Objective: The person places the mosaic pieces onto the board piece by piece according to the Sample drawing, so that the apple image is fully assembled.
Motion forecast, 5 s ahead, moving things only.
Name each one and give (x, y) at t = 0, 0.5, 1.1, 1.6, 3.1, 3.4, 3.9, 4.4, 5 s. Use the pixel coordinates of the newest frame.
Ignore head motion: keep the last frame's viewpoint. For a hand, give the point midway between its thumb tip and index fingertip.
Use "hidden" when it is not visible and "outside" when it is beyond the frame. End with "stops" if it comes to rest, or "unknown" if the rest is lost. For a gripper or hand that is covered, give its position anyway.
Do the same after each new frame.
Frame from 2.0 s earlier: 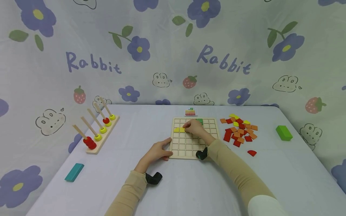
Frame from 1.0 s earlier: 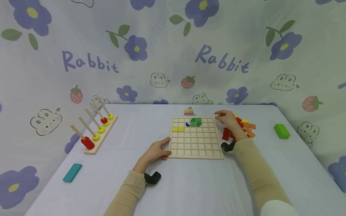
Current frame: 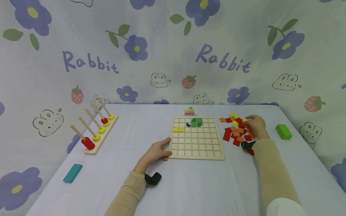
yellow mosaic piece: (245, 121) (244, 116) (210, 119) (190, 128) stops
yellow mosaic piece: (236, 116) (236, 116) (236, 116) (236, 116) (236, 116) (236, 116) (236, 116) (234, 117) (229, 112)
right hand: (245, 121) (241, 114) (208, 118) (188, 126) (217, 117) (236, 116) (236, 116) (234, 118) (226, 114)

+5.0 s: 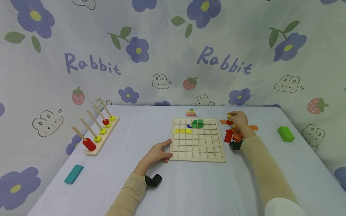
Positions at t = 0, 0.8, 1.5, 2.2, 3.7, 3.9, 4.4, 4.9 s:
yellow mosaic piece: (230, 114) (195, 130) stops
yellow mosaic piece: hidden hidden hidden hidden (208, 126) (203, 129) (201, 131) (201, 131)
right hand: (227, 116) (192, 129) (193, 130) (228, 124) (205, 126) (200, 130) (198, 133) (200, 131)

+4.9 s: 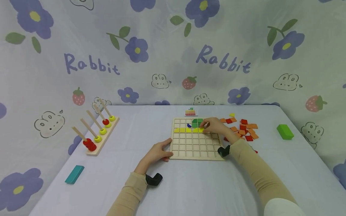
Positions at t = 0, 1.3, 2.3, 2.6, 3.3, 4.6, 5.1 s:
yellow mosaic piece: (232, 115) (233, 116) (231, 118) (212, 121) (206, 129) stops
orange square mosaic piece: hidden hidden hidden hidden hidden (244, 133) (234, 126)
right hand: (199, 130) (234, 121) (228, 119) (211, 121) (205, 131) (241, 133) (232, 126)

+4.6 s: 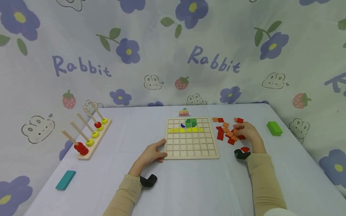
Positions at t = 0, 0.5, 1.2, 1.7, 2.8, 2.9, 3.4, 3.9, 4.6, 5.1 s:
orange square mosaic piece: (236, 131) (226, 124) (202, 135) stops
orange square mosaic piece: (229, 134) hidden hidden hidden (228, 130) (227, 129) (210, 131) (203, 139) stops
right hand: (233, 131) (224, 125) (200, 133) (200, 135) (227, 132) (226, 131) (209, 130) (202, 137) (203, 137) (229, 135)

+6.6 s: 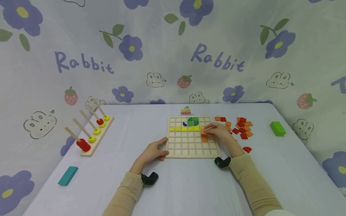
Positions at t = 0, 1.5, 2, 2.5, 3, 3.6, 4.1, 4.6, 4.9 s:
orange square mosaic piece: (204, 130) (197, 134) stops
orange square mosaic piece: (228, 128) (228, 128) (228, 128) (227, 130) (211, 128) (199, 138) stops
right hand: (202, 129) (222, 125) (227, 128) (226, 130) (208, 127) (196, 137) (195, 138) (223, 124) (238, 125)

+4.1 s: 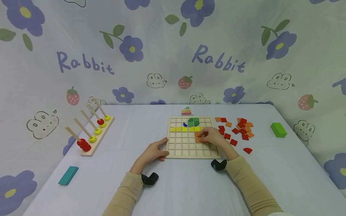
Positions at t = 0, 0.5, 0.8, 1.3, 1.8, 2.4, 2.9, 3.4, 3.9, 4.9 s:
orange square mosaic piece: (250, 134) (250, 134) (250, 134) (250, 134) (250, 134) (244, 129) (214, 128) (193, 134) stops
right hand: (196, 139) (223, 125) (239, 125) (249, 133) (249, 135) (242, 127) (213, 126) (191, 132) (189, 135) (235, 124)

